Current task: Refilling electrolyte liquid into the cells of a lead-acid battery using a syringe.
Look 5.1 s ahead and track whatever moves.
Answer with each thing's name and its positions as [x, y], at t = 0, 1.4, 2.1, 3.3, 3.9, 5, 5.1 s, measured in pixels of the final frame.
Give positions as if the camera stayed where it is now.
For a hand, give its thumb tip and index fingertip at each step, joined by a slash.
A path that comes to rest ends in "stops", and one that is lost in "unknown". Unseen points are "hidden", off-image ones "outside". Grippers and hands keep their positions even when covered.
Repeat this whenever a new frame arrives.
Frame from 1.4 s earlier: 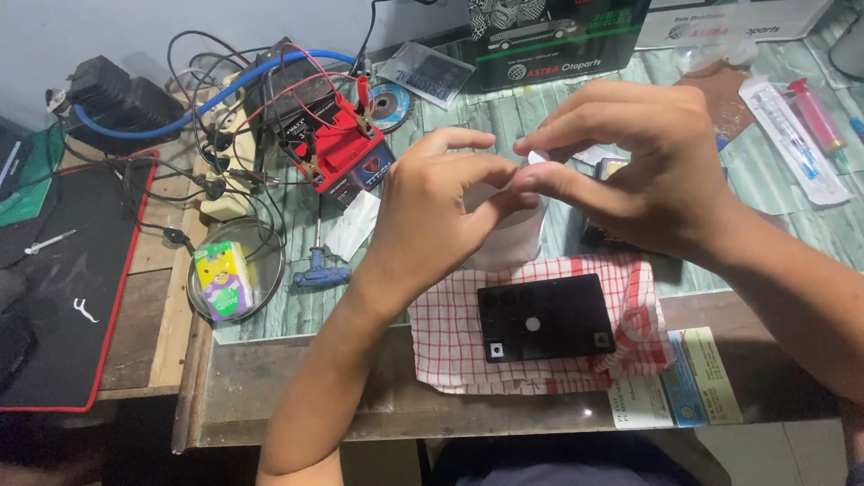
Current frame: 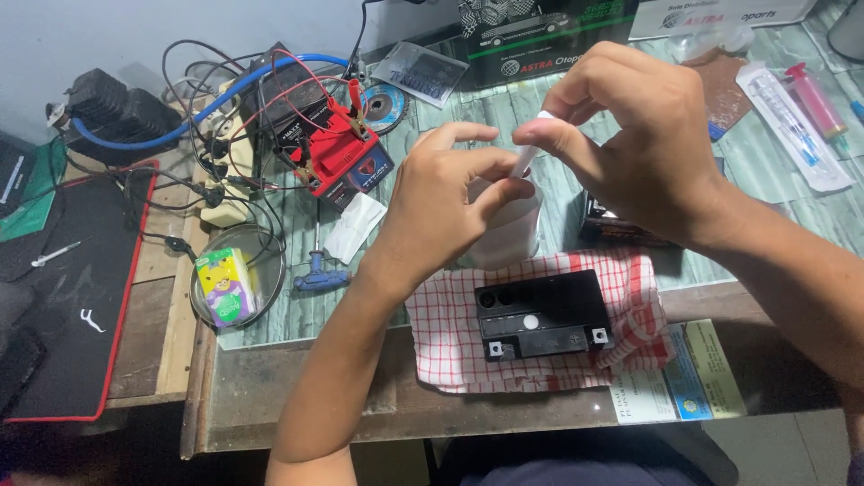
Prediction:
left hand: [527, 189]/[522, 175] [524, 197]/[523, 181] [525, 200]/[528, 199] [524, 203]/[527, 205] [526, 204]/[528, 205] [530, 202]/[521, 190] [529, 199]/[522, 187]
right hand: [511, 126]/[561, 124] [531, 103]/[580, 109] [555, 82]/[612, 90] [560, 83]/[617, 91] [560, 85]/[618, 92] [572, 73]/[624, 80] [583, 65]/[630, 76]

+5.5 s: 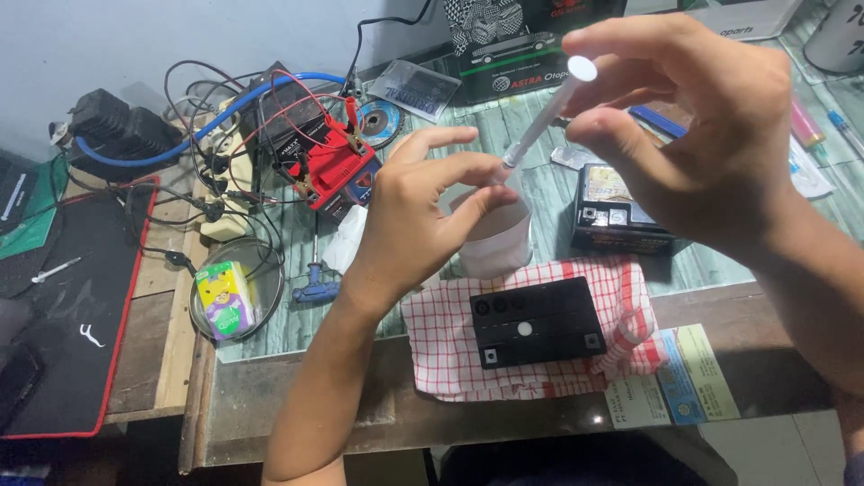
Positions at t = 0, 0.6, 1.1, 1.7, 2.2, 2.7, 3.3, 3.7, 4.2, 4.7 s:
clear syringe with blue needle hub: [512, 159] [407, 100] [404, 96] [435, 122] [432, 130] [440, 131] [480, 150] [480, 148] [478, 146] [473, 148]
left hand: [506, 191]/[502, 179] [450, 146]/[448, 129] [439, 141]/[448, 112] [457, 154]/[472, 123] [450, 162]/[468, 141] [452, 162]/[471, 143] [479, 189]/[495, 162] [480, 186]/[491, 165] [486, 182]/[475, 177] [484, 177]/[487, 173]
right hand: [562, 108]/[576, 51] [521, 150]/[548, 130] [507, 169]/[518, 172] [504, 207]/[536, 204] [502, 220]/[510, 220] [499, 225]/[521, 230] [495, 202]/[500, 192] [498, 208]/[498, 190] [487, 207]/[491, 201] [488, 200]/[498, 197]

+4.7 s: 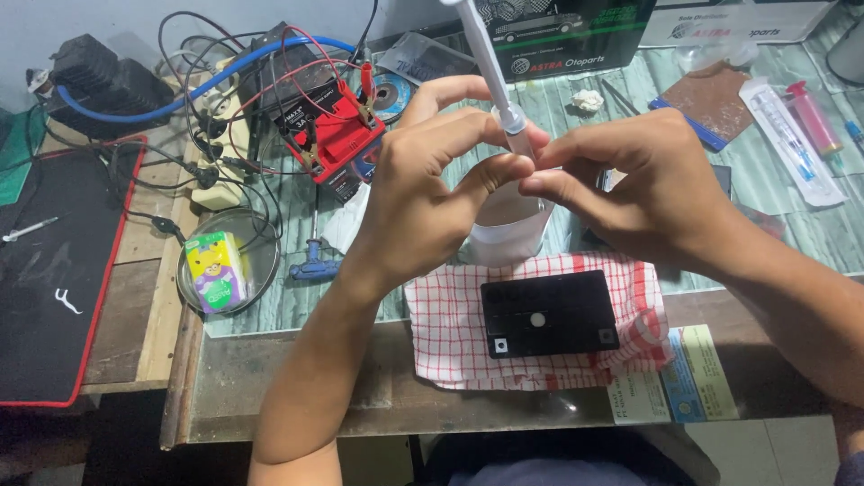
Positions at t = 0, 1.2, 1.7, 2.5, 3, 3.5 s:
clear syringe with blue needle hub: [513, 124] [502, 115] [534, 129] [660, 95] [765, 280] [716, 396]
black battery with six open cells and white dot: [548, 315] [548, 315] [548, 315] [548, 315] [542, 306] [538, 296]
left hand: [526, 155]/[529, 151] [519, 151]/[528, 122] [528, 159]/[529, 116] [519, 253]/[519, 246] [542, 375]/[520, 310] [524, 321]/[511, 266]
right hand: [521, 182]/[531, 180] [545, 138]/[526, 150] [521, 186]/[547, 62] [628, 122]/[665, 67] [746, 289]/[740, 267] [760, 434]/[775, 359]

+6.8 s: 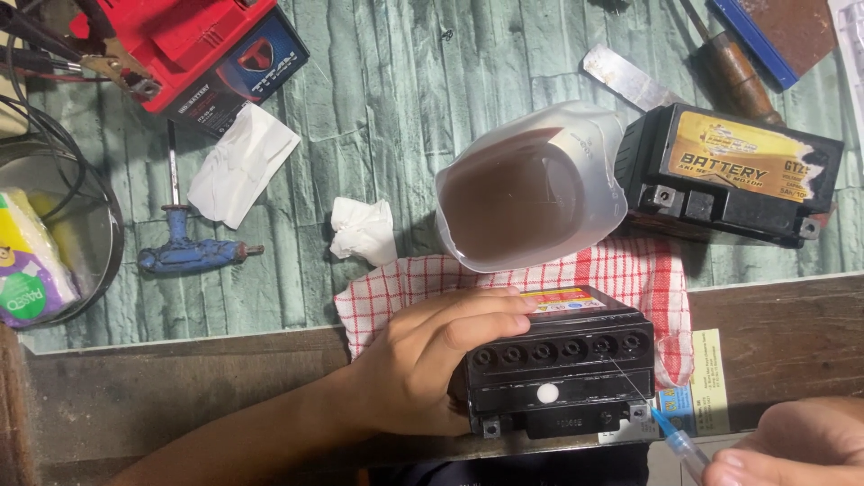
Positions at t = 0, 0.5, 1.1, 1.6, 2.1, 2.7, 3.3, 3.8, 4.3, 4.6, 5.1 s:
clear syringe with blue needle hub: hidden [687, 446] [679, 440] [688, 454] [699, 483] outside outside outside outside stops
black battery with six open cells and white dot: [558, 374] [560, 378] [559, 382] [562, 390] [564, 393] [564, 398] stops
left hand: [528, 419]/[518, 321] [532, 407]/[520, 323] [537, 429]/[520, 326] [540, 426]/[522, 334] [546, 419]/[526, 339] [550, 432]/[526, 339] stops

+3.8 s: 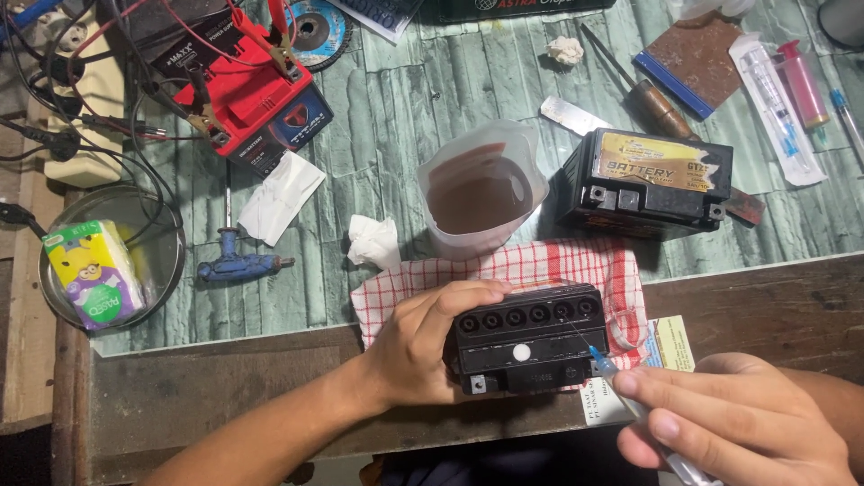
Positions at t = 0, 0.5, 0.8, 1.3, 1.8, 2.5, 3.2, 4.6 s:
right hand: [618, 418]/[656, 407] [621, 416]/[662, 405] [619, 421]/[660, 413] [625, 429]/[665, 412] [628, 440]/[664, 415] [633, 445]/[670, 415] [637, 451]/[677, 424] [638, 451]/[675, 421]

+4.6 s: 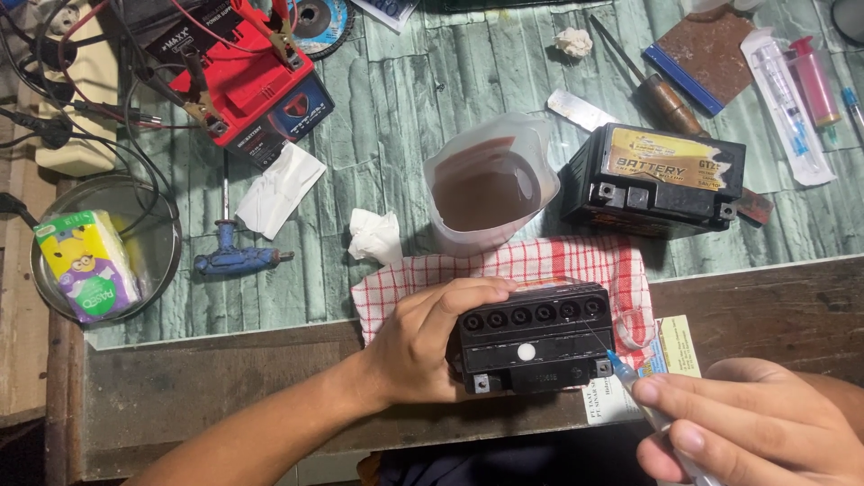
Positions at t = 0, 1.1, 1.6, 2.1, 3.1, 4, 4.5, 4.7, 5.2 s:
clear syringe with blue needle hub: [664, 429] [667, 429] [667, 428] [663, 427] [746, 356] [769, 291] [750, 265] stops
left hand: [525, 380]/[499, 296] [526, 378]/[500, 296] [524, 373]/[500, 296] [524, 376]/[499, 293] [507, 362]/[489, 293] [508, 382]/[484, 295] [513, 381]/[485, 293] stops
right hand: [643, 454]/[682, 425] [646, 452]/[687, 429] [645, 452]/[688, 431] [640, 447]/[679, 422] [705, 318]/[733, 358] [758, 286]/[782, 294] [782, 252]/[777, 242] [776, 250]/[769, 233] [772, 244]/[806, 267]

